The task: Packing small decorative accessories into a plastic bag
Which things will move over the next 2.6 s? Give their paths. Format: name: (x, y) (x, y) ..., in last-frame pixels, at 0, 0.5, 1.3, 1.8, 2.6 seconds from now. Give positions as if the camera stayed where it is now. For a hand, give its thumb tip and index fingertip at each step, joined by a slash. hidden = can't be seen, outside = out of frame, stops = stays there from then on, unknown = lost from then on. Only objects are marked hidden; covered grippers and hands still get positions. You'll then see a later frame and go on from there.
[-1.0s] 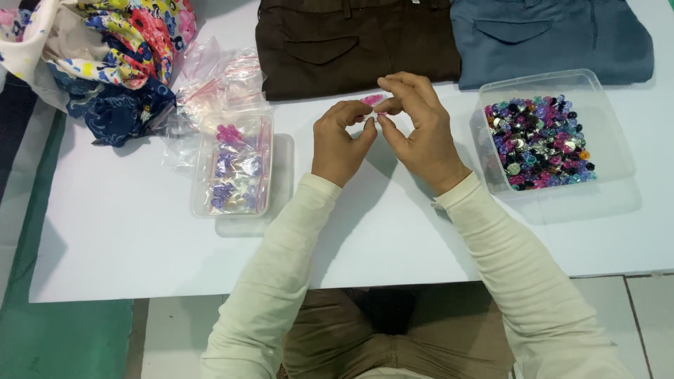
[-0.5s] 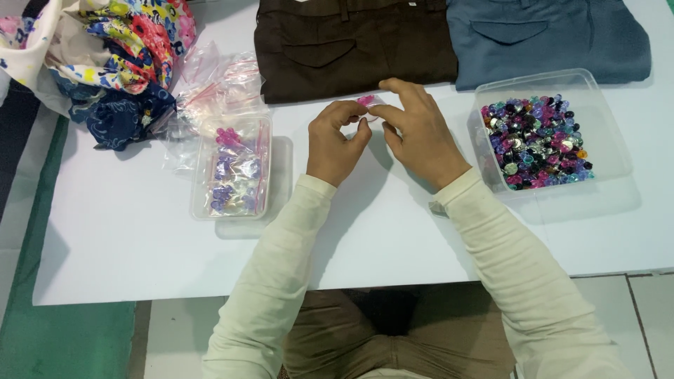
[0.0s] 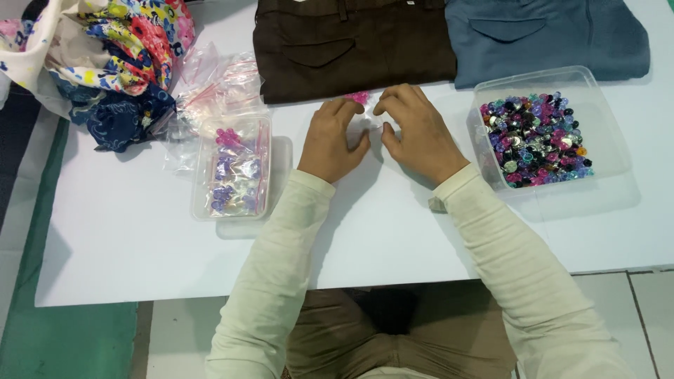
small clear plastic bag with pink beads: (362, 105) (361, 106) (364, 103) (370, 113) (377, 137)
left hand: (367, 137)/(363, 114) (367, 136)/(364, 123) (361, 133)/(364, 127) (361, 129)/(367, 129) (358, 121)/(351, 129)
right hand: (386, 124)/(377, 115) (378, 130)/(366, 114) (378, 121)/(363, 107) (382, 130)/(377, 130) (385, 134)/(384, 136)

